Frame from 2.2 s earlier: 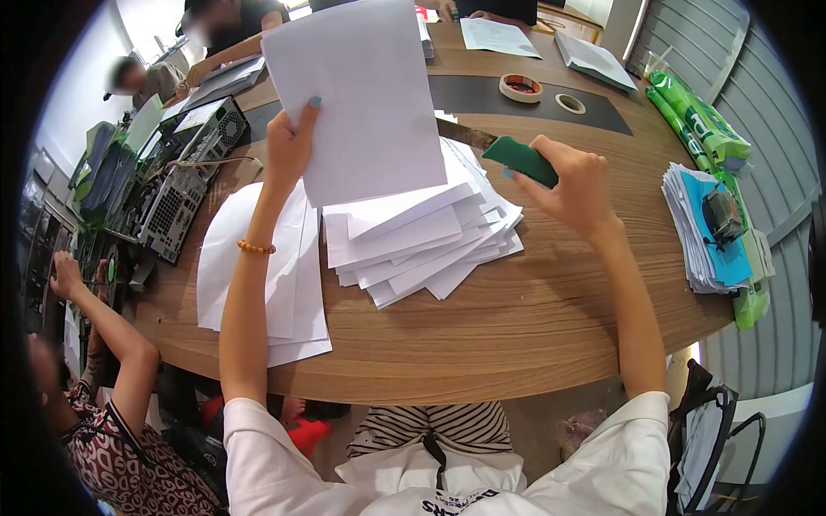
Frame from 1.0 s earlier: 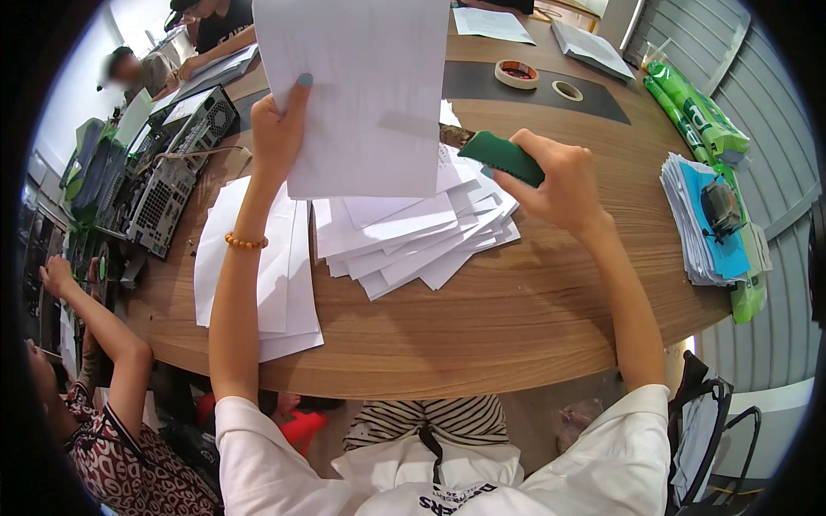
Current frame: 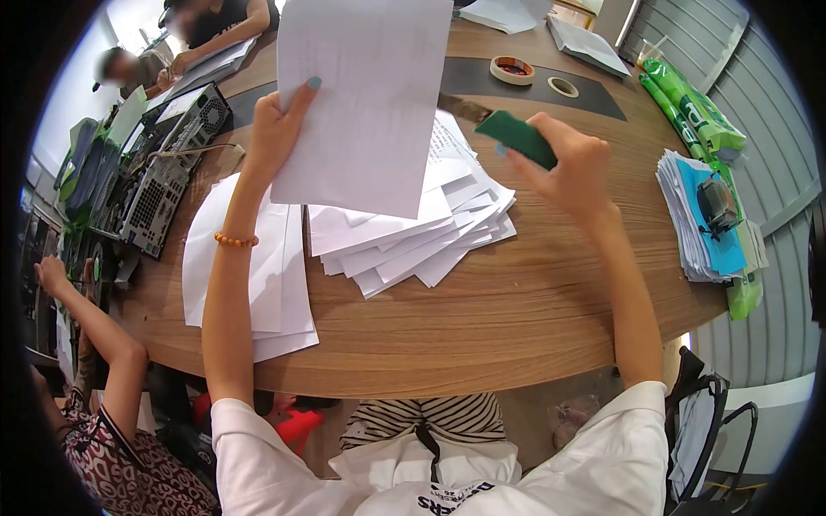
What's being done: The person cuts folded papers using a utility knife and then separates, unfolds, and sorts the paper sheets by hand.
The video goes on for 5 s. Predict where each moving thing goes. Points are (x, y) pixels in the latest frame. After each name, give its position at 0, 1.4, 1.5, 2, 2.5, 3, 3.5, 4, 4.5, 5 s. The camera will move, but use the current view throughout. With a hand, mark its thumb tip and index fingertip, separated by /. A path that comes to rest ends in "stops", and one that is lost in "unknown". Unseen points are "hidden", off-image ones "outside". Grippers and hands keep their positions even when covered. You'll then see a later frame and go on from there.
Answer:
green utility knife: (503, 129) (602, 102) (583, 96) (422, 193) (432, 196) (540, 114) (413, 98) (388, 105) (403, 126) (473, 86)
folded white paper: (361, 103) (291, 80) (305, 88) (389, 146) (389, 146) hidden hidden hidden hidden hidden
white paper sheet: hidden (391, 53) (391, 53) (391, 53) (377, 53) (362, 152) (362, 152) (362, 152) (362, 152) hidden
folded white paper: (240, 252) (240, 252) (240, 252) (240, 252) (240, 252) (240, 252) (240, 252) (248, 252) (182, 100) (400, 136)
left hand: (316, 82)/(318, 110) (239, 80)/(256, 99) (253, 89)/(268, 107) (340, 148)/(308, 180) (327, 67)/(326, 57) (379, 166)/(388, 152) (440, 214)/(415, 192) (202, 251)/(201, 259) (115, 150)/(134, 132) (345, 110)/(349, 120)
right hand: (509, 148)/(535, 139) (600, 107)/(606, 125) (583, 110)/(594, 125) (444, 217)/(440, 172) (447, 216)/(457, 193) (537, 127)/(528, 129) (423, 113)/(438, 128) (393, 115)/(403, 135) (408, 128)/(413, 150) (476, 80)/(472, 109)

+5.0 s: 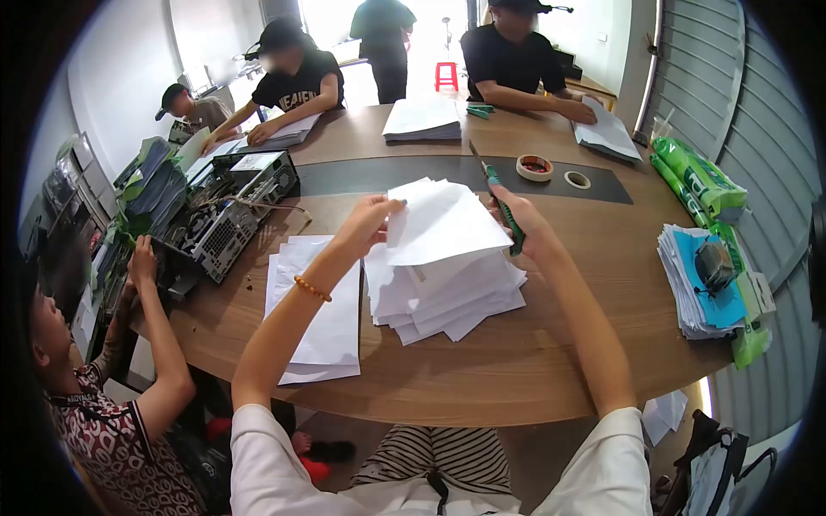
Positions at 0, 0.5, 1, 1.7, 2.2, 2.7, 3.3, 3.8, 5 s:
green utility knife: (496, 188) (481, 202) (539, 328) (516, 320) (522, 301) (515, 281) (521, 266) (514, 254) (478, 206)
folded white paper: (441, 224) (425, 245) (429, 252) (429, 250) (428, 247) (426, 248) (423, 249) hidden (417, 240)
left hand: (402, 200)/(405, 208) (453, 257)/(441, 221) (447, 251)/(439, 221) (450, 254)/(435, 220) (458, 276)/(432, 221) unknown
right hand: (498, 184)/(495, 206) (478, 228)/(498, 220) (540, 345)/(562, 334) (519, 335)/(541, 327) (524, 317)/(547, 310) (521, 296)/(541, 288) (527, 276)/(541, 264) (516, 263)/(532, 253) (486, 214)/(498, 223)

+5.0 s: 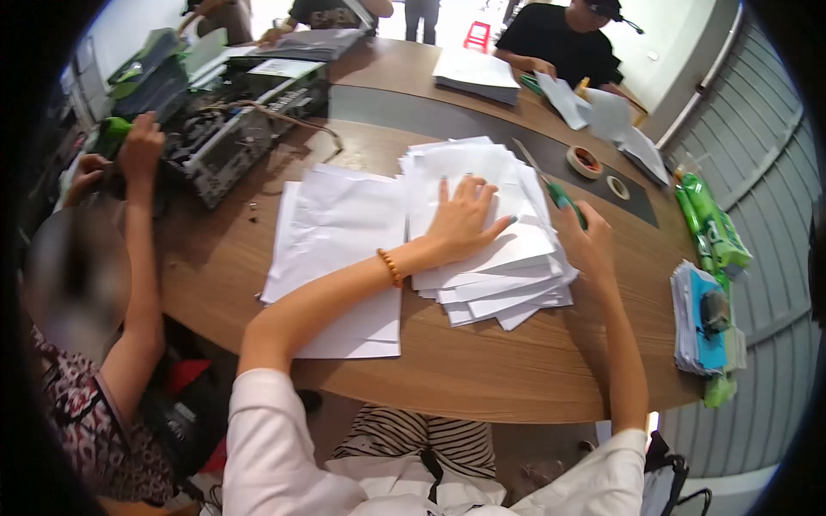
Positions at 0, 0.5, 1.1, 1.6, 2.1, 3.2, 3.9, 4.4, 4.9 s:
green utility knife: (556, 192) (551, 217) (528, 239) (529, 240) (577, 233) (574, 303) (572, 313) (576, 259) (575, 163)
folded white paper: (338, 239) (338, 239) (326, 243) (340, 100) (477, 210) (496, 215) (494, 218) stops
left hand: (509, 220)/(492, 189) (313, 217)/(267, 220) (273, 198)/(265, 198) (316, 106)/(315, 109) (435, 174)/(428, 173) (453, 175)/(444, 172) (522, 260)/(497, 200) (526, 273)/(496, 201) (525, 265)/(495, 201)
right hand: (566, 205)/(568, 215) (561, 230)/(567, 233) (538, 254)/(538, 232) (537, 254)/(538, 233) (584, 245)/(585, 225) (578, 319)/(593, 295) (574, 327)/(589, 307) (579, 272)/(593, 259) (580, 170)/(589, 175)

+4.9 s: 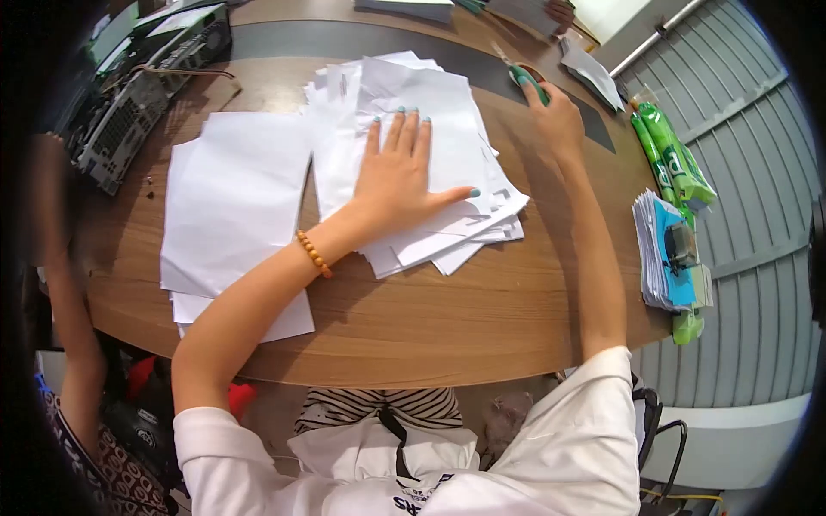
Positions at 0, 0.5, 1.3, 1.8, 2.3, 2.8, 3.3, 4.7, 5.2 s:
green utility knife: (520, 75) (476, 138) (474, 137) (533, 127) (533, 293) (527, 255) (529, 255) (503, 110) (472, 139)
folded white paper: (236, 204) (236, 204) (177, 117) (422, 135) (429, 146) (423, 141) (419, 138) stops
left hand: (463, 194)/(420, 120) (332, 130)/(296, 112) (96, 104)/(85, 95) (371, 110)/(375, 124) (374, 112)/(377, 125) (365, 106)/(363, 121) (452, 194)/(446, 140) (431, 173)/(435, 146) (188, 181)/(145, 214)
right hand: (526, 82)/(538, 89) (497, 135)/(473, 166) (495, 141)/(480, 176) (548, 126)/(518, 140) (542, 315)/(562, 294) (533, 275)/(554, 264) (533, 273)/(553, 267) (515, 117)/(496, 138) (494, 138)/(476, 168)

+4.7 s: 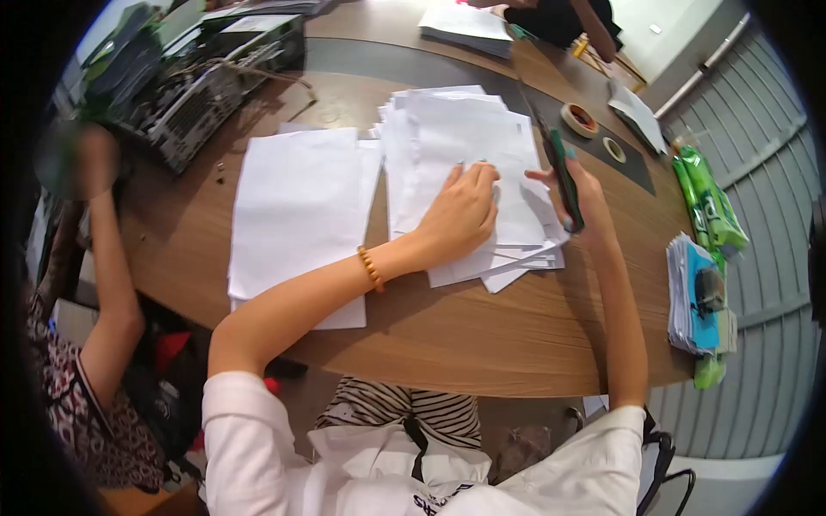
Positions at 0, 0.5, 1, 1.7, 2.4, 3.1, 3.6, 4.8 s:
green utility knife: (555, 150) (527, 174) (528, 176) (589, 166) (551, 281) (562, 275) (560, 259) (561, 145)
folded white paper: (297, 213) (297, 213) (264, 168) (477, 161) (483, 160) (490, 168) (484, 171) (478, 169)
left hand: (489, 201)/(494, 177) (267, 174)/(217, 195) (211, 139)/(200, 141) (421, 135)/(417, 145) (423, 135)/(421, 149) (511, 198)/(501, 147) (503, 212)/(495, 160) (503, 207)/(491, 161)
right hand: (565, 158)/(547, 175) (546, 175)/(528, 201) (545, 183)/(524, 204) (602, 173)/(580, 192) (556, 299)/(574, 296) (563, 293)/(582, 289) (565, 277)/(584, 272) (575, 145)/(555, 167)

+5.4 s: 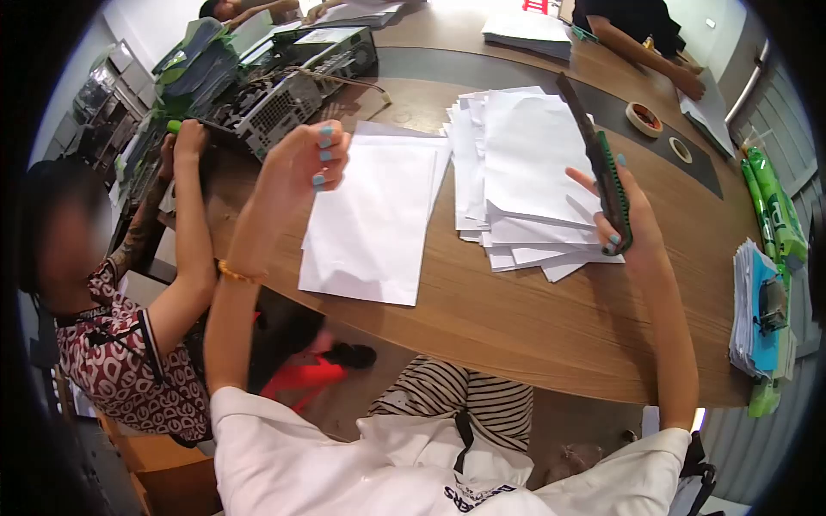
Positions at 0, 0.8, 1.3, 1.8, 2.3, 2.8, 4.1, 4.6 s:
green utility knife: (603, 161) (555, 201) (555, 201) (555, 201) (555, 201) (555, 201) (558, 189) (570, 190)
folded white paper: (370, 219) (370, 219) (370, 219) (370, 219) (370, 219) (370, 219) (349, 208) (483, 132)
left hand: (323, 121)/(323, 149) (430, 281)/(467, 291) (447, 312)/(511, 316) (431, 342)/(523, 325) (445, 343)/(544, 313) (488, 332)/(543, 317) (302, 162)/(293, 159) (432, 95)/(432, 94)
right hand: (624, 162)/(589, 174) (507, 310)/(496, 257) (504, 336)/(489, 294) (507, 348)/(496, 317) (506, 354)/(506, 327) (504, 344)/(520, 330) (577, 214)/(606, 199) (579, 210)/(599, 207)

